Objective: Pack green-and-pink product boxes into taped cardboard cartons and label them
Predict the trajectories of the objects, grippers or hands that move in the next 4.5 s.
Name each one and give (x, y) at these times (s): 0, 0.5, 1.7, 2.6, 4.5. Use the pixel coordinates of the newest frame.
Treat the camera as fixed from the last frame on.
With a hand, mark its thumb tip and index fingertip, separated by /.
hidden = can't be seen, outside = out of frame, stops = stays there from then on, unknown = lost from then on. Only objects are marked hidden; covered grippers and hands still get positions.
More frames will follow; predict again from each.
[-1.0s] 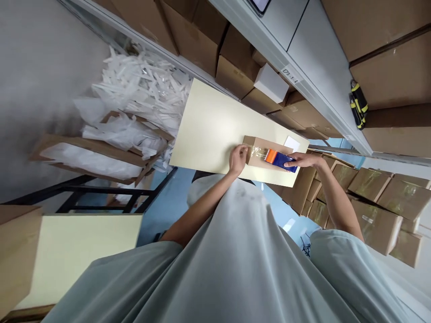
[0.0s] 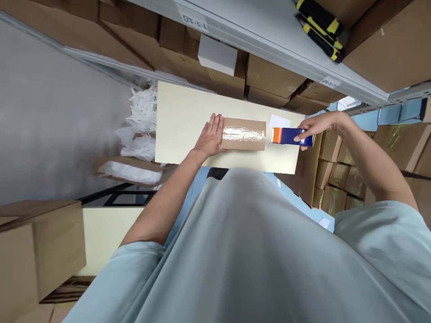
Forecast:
small brown cardboard carton: (242, 135) (242, 135) (242, 135) (242, 135) (230, 138)
orange and blue tape dispenser: (292, 136) (284, 140) (279, 143) outside outside
left hand: (233, 153)/(222, 116) (236, 153)/(222, 118) (237, 151)/(224, 116) (275, 89)/outside (210, 154)/(208, 145)
right hand: (290, 143)/(298, 144) (281, 150)/(287, 148) (278, 151)/(281, 150) (264, 8)/outside (250, 152)/(252, 146)

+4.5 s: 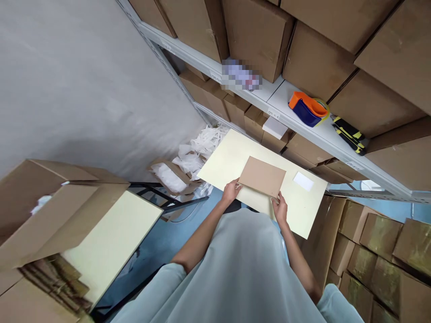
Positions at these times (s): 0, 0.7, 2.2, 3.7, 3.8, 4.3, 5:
small brown cardboard carton: (261, 179) (261, 179) (259, 178) (245, 169) stops
orange and blue tape dispenser: (308, 109) (308, 109) (308, 109) (295, 130) (290, 157) (280, 193) (263, 232)
left hand: (240, 187)/(242, 179) (241, 187)/(241, 179) (240, 171)/(240, 166) (278, 161)/(278, 156) (277, 173)/(275, 169) (273, 204)/(272, 198) (249, 238)/(250, 236)
right hand: (273, 197)/(275, 192) (272, 197)/(271, 197) (276, 188)/(273, 189) (294, 140)/(297, 136) (288, 163)/(287, 160) (274, 202)/(268, 197) (255, 249)/(259, 241)

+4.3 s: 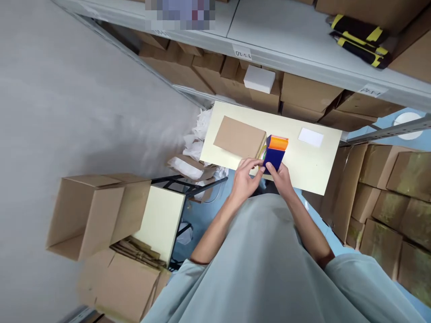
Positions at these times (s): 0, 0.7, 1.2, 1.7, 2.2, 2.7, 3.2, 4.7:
orange and blue tape dispenser: (275, 153) (267, 196) (266, 207) (262, 206) (259, 208) (269, 211) (268, 209) (279, 168)
left hand: (264, 166)/(264, 161) (244, 204)/(247, 202) (245, 214)/(245, 209) (233, 218)/(238, 216) (227, 219)/(229, 216) (224, 232)/(227, 235) (227, 231)/(233, 232) (237, 152)/(237, 152)
right hand: (266, 164)/(262, 161) (261, 212)/(263, 205) (262, 224)/(264, 219) (258, 222)/(258, 214) (253, 225)/(256, 217) (261, 216)/(267, 213) (261, 217)/(264, 213) (275, 174)/(278, 174)

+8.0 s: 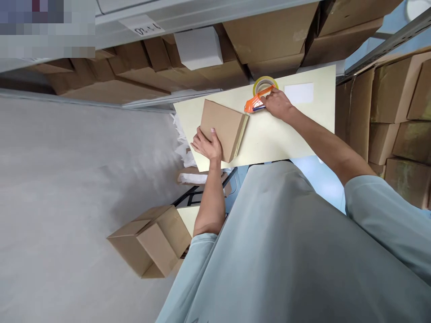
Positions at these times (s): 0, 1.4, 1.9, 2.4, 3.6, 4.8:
small brown cardboard carton: (224, 131) (217, 142) (219, 141) (208, 146) (218, 140) (216, 139)
orange and blue tape dispenser: (261, 97) (280, 120) (266, 118) (260, 104) hidden hidden
left hand: (212, 130)/(200, 127) (248, 140)/(243, 131) (248, 145)/(246, 133) (251, 134)/(240, 118) (244, 146)/(239, 134) (181, 121)/(193, 124)
right hand: (267, 102)/(264, 99) (286, 124)/(282, 123) (267, 128)/(267, 123) (263, 111)/(266, 95) (249, 133)/(247, 135) (250, 137)/(246, 138)

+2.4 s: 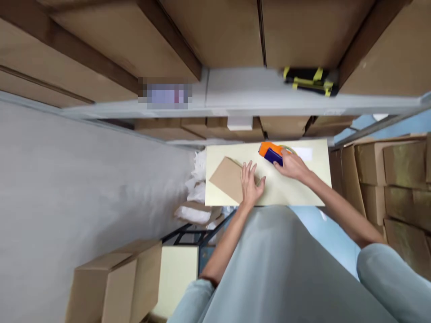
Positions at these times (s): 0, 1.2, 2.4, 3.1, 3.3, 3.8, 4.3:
small brown cardboard carton: (230, 179) (235, 176) (239, 174) (256, 173) (254, 170) (261, 156) (256, 159)
orange and blue tape dispenser: (273, 154) hidden hidden (254, 92) stops
left hand: (264, 174)/(257, 162) (255, 184)/(252, 174) (215, 159)/(220, 162) (237, 174)/(238, 171) (237, 171)/(239, 170) (244, 176)/(241, 170) (264, 162)/(263, 153)
right hand: (275, 159)/(278, 150) (261, 174)/(258, 176) (263, 176)/(258, 178) (272, 170)/(275, 172) (270, 167)/(273, 174) (281, 170)/(281, 164) (304, 162)/(300, 159)

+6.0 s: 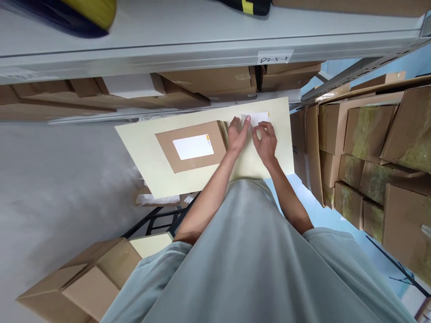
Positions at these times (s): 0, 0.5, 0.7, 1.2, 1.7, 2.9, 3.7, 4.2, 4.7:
white label with yellow mark: (255, 121) (233, 120) (234, 120) (235, 121) (207, 150) (34, 246) (5, 257) (39, 248) (84, 243)
white label backing paper: hidden hidden hidden hidden hidden hidden outside (73, 183) hidden
left hand: (248, 119)/(243, 120) (231, 115)/(236, 119) (231, 114)/(236, 119) (232, 115)/(238, 120) (188, 151)/(200, 149) (8, 279)/(50, 255) (16, 274)/(32, 262) (82, 185)/(81, 186) unknown
right hand: (254, 129)/(251, 129) (243, 127)/(242, 113) (242, 126)/(242, 113) (245, 126)/(243, 112) (241, 123)/(247, 113) (24, 270)/(104, 246) outside/(33, 264) (19, 282)/(79, 256) (80, 266)/(113, 250)

